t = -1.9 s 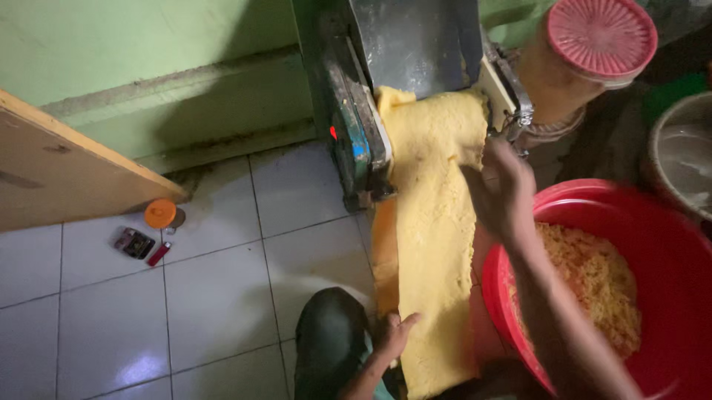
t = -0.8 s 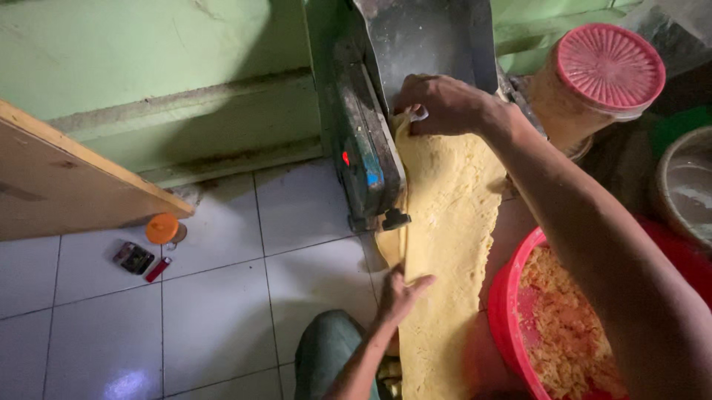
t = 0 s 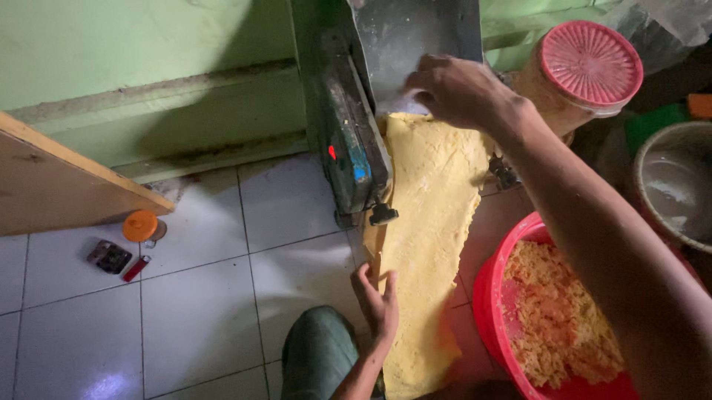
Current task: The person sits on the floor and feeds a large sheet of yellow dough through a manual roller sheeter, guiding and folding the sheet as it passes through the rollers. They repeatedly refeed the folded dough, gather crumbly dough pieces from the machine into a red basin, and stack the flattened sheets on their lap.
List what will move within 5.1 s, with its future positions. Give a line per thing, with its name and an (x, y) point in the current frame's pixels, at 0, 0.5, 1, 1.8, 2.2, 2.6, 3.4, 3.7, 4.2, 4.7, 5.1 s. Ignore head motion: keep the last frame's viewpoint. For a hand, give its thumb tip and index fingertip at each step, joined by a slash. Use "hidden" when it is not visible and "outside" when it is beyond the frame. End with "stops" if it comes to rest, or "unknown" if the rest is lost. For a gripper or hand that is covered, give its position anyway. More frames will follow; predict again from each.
yellow dough sheet: (427, 239) (422, 249) (412, 241) (415, 248) (415, 250) (423, 228) (423, 218) (420, 209) (440, 222) (420, 230) (413, 228)
black adjustment knob: (383, 216) (383, 216) (383, 216) (383, 216) (383, 216) (371, 207) stops
small dough scrap: (422, 102) (424, 89) (427, 75) (427, 75) hidden hidden hidden hidden hidden hidden hidden
left hand: (394, 273)/(373, 265) (398, 330)/(398, 318) (395, 325)/(399, 307) (399, 304)/(406, 299) (403, 328)/(402, 319) (411, 332)/(404, 330) (401, 301)/(400, 300) (398, 295)/(397, 294) (447, 381)/(456, 356) (408, 312)/(409, 290) (395, 349)/(395, 334)
right hand: (410, 100)/(398, 93) (419, 99)/(411, 91) (440, 296)/(428, 295) (455, 155)/(454, 135) (434, 133)/(437, 113) (388, 201)/(363, 211) (349, 204)/(371, 209) (344, 209)/(372, 201) (492, 316)/(470, 310) (432, 320)/(428, 329) (429, 342)/(419, 338)

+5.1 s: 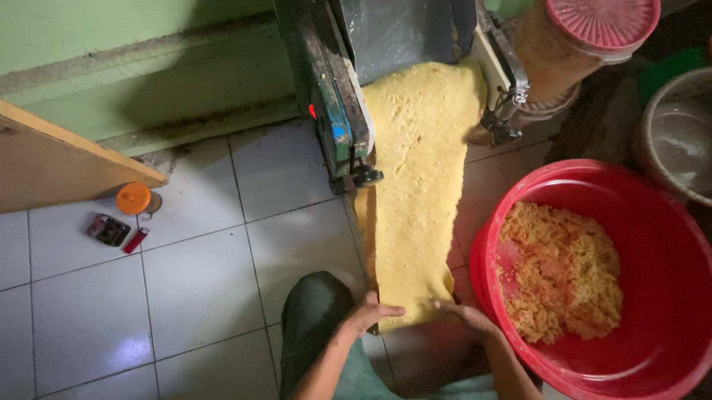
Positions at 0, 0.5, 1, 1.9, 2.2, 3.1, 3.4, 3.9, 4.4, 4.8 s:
yellow dough sheet: (418, 194) (421, 193) (419, 193) (416, 201) (421, 200) (431, 196) (441, 194) (422, 199) (416, 203) (412, 196)
left hand: (403, 312)/(403, 298) (401, 340)/(393, 321) (409, 326)/(410, 319) (379, 283)/(404, 285) (410, 306)/(412, 300) (431, 328)/(431, 316) (434, 324)/(434, 312) (427, 339)/(427, 327) (420, 343)/(418, 329) (430, 326)/(431, 311)
right hand: (435, 304)/(425, 300) (443, 311)/(434, 303) (448, 304)/(440, 296) (436, 328)/(426, 319) (442, 326)/(429, 314) (477, 310)/(457, 311) (466, 333)/(458, 319) (452, 317)/(438, 327) (443, 323)/(439, 320) (443, 318)/(439, 313)

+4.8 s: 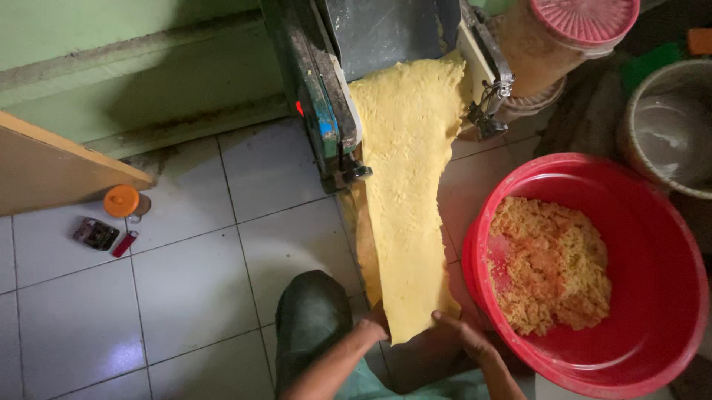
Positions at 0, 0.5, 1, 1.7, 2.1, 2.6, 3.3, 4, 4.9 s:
yellow dough sheet: (404, 194) (395, 189) (362, 168) (390, 182) (395, 181) (399, 179) (394, 170) (403, 163) (404, 151)
left hand: (424, 323)/(426, 308) (410, 312)/(415, 296) (381, 304)/(382, 291) (385, 292)/(387, 287) (359, 261)/(360, 252) (390, 280)/(387, 261) (376, 260)/(372, 248) (401, 248)/(399, 238) (398, 224)/(392, 214)
right hand: (437, 314)/(433, 310) (424, 291)/(413, 294) (409, 267)/(414, 257) (426, 278)/(410, 270) (427, 272)/(412, 263) (417, 272)/(414, 259) (400, 259)/(401, 246) (427, 240)/(423, 227) (425, 214)/(421, 197)

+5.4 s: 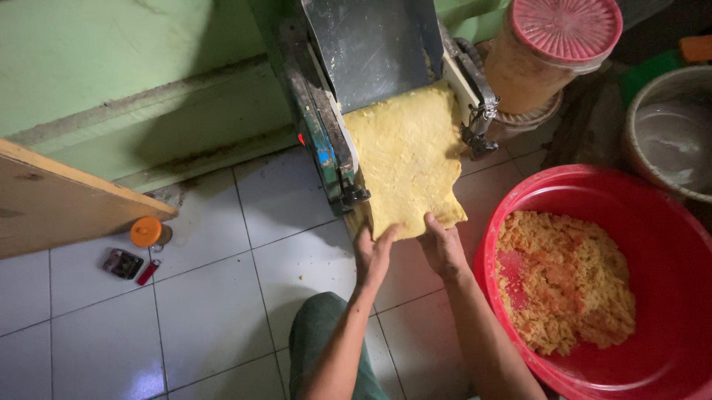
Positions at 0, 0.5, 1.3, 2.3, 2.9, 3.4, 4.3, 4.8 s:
yellow dough sheet: (408, 162) (402, 156) (407, 186) (403, 210) (403, 229) (402, 237) (405, 244) (404, 265)
left hand: (395, 227)/(390, 218) (372, 215)/(362, 208) (392, 277)/(390, 284) (395, 308)/(394, 307) (408, 322)/(408, 315) (370, 244)/(355, 231) (378, 214)/(350, 214) (398, 296)/(395, 291)
right hand: (432, 220)/(427, 203) (426, 194)/(430, 178) (438, 256)/(445, 269) (436, 294)/(440, 300) (439, 309)/(445, 310) (438, 307)/(448, 303) (421, 207)/(432, 193) (435, 278)/(437, 278)

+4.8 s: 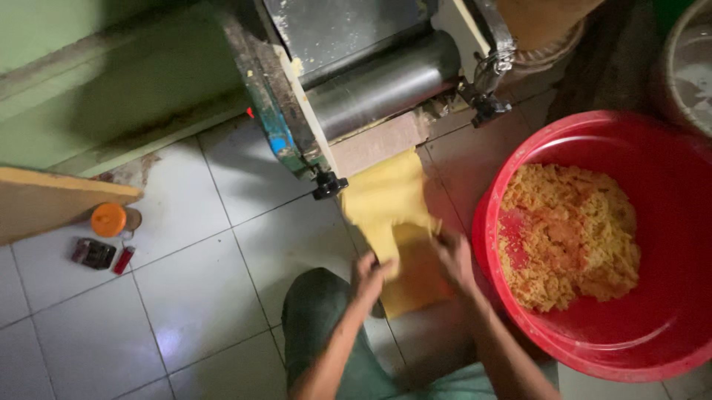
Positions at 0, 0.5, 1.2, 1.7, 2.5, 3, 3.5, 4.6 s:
yellow dough sheet: (396, 228) (389, 232) (404, 227) (381, 229) (378, 229) (390, 228) (440, 233) (386, 202)
handful of crumbly dough: hidden hidden hidden hidden hidden (513, 283) (552, 284) (452, 46)
left hand: (391, 262)/(388, 255) (378, 279)/(371, 250) (393, 279)/(400, 272) (383, 312)/(397, 293) (389, 308)/(398, 295) (394, 254)/(392, 248) (426, 225)/(435, 212) outside
right hand: (430, 239)/(431, 239) (414, 287)/(414, 268) (462, 284)/(456, 266) (546, 244)/(583, 210) (503, 303)/(500, 254) (488, 261)/(486, 230) (535, 263)/(522, 261) (487, 3)/(447, 15)

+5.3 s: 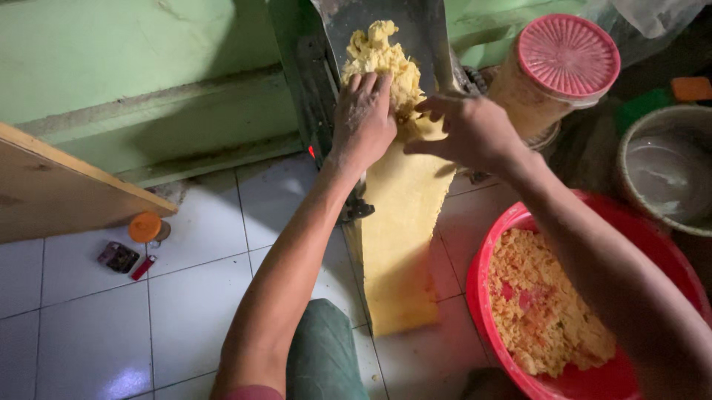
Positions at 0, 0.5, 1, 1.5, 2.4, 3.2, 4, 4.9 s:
handful of crumbly dough: (380, 64) (382, 69) (387, 70) (380, 101) (389, 93) (387, 92) (412, 94) (400, 117)
handful of crumbly dough: hidden hidden hidden hidden hidden hidden (566, 343) (379, 53)
left hand: (386, 108)/(389, 76) (394, 117)/(391, 112) (383, 116)/(382, 101) (377, 102)/(368, 95) (385, 114)/(392, 96) (383, 95)/(382, 84) (402, 94)/(387, 122) (393, 67)/(394, 46)
right hand: (416, 142)/(422, 112) (424, 103)/(431, 101) (442, 109)/(427, 100) (530, 356)/(553, 323) (493, 356)/(490, 318) (503, 344)/(501, 310) (568, 342)/(554, 315) (387, 91)/(384, 59)

